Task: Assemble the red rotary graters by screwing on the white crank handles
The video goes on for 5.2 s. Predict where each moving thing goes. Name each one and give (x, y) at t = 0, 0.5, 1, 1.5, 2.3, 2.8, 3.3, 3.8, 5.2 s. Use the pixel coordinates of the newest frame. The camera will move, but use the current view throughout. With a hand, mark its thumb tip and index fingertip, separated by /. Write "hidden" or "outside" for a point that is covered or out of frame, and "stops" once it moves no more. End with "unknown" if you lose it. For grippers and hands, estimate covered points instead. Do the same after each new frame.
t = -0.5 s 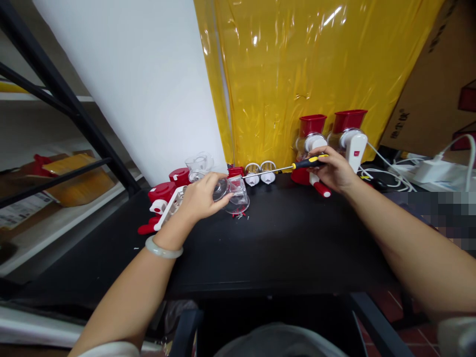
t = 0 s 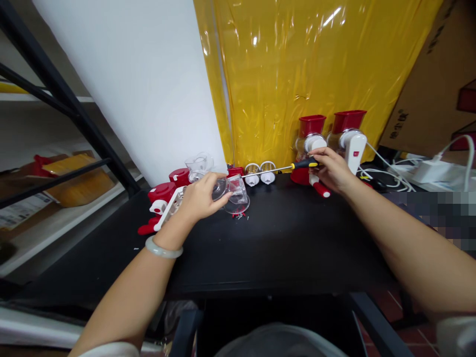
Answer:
left hand: (228, 193)/(225, 177) (230, 193)/(228, 181) (232, 196)/(231, 186) stops

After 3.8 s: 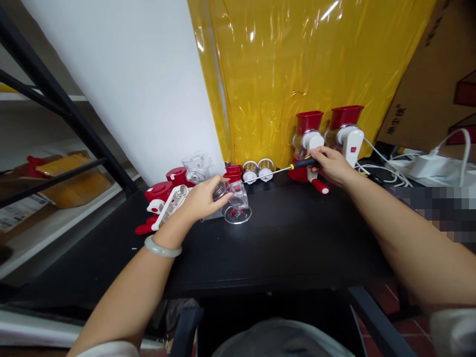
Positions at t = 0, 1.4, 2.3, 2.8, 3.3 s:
black and yellow screwdriver: (291, 167) (292, 166) (304, 168) (288, 178) (287, 179)
clear plastic grater housing: (232, 199) (232, 199) (218, 172) (220, 176) hidden
left hand: (230, 194)/(228, 185) (231, 194)/(228, 185) (211, 175)/(203, 161) (221, 181)/(206, 172) unknown
right hand: (307, 150)/(311, 157) (307, 149)/(311, 155) (327, 150)/(323, 151) (306, 160)/(306, 162) (305, 161)/(305, 162)

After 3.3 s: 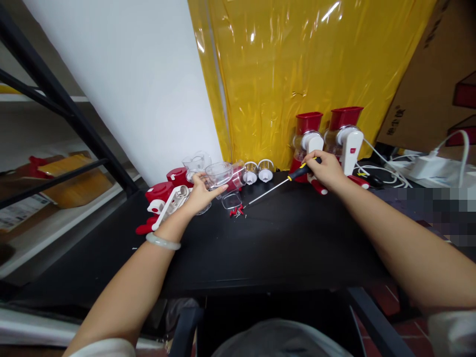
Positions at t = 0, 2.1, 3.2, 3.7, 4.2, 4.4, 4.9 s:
black and yellow screwdriver: (287, 179) hidden (311, 154) (299, 167) (292, 171) stops
clear plastic grater housing: hidden (220, 174) (231, 200) stops

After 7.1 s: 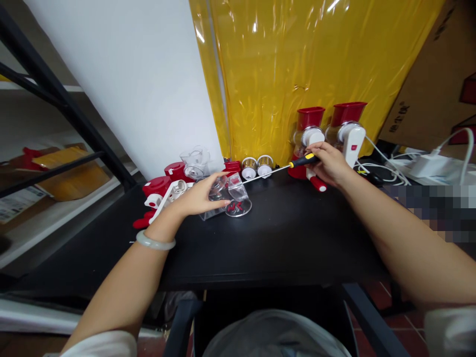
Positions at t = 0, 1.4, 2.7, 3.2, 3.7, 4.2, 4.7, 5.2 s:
right hand: (308, 151)/(311, 150) (309, 145)/(311, 148) (316, 142)/(315, 147) (314, 139)/(314, 147) (319, 136)/(312, 148) (316, 145)/(316, 149) (315, 140)/(315, 151) (314, 148)/(315, 150)

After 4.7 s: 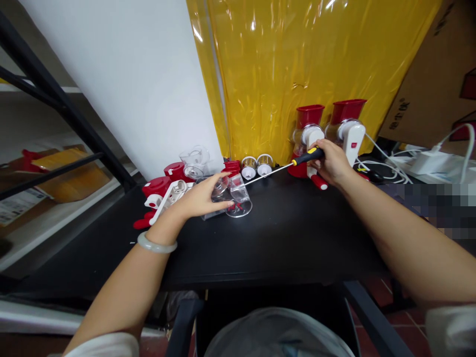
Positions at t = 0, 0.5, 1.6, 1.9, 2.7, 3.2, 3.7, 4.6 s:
right hand: (314, 138)/(314, 149) (314, 146)/(314, 148) (313, 141)/(311, 145) (315, 146)/(308, 145) (321, 135)/(309, 150) (316, 148)/(316, 150) (323, 144)/(314, 157) (313, 150)/(312, 163)

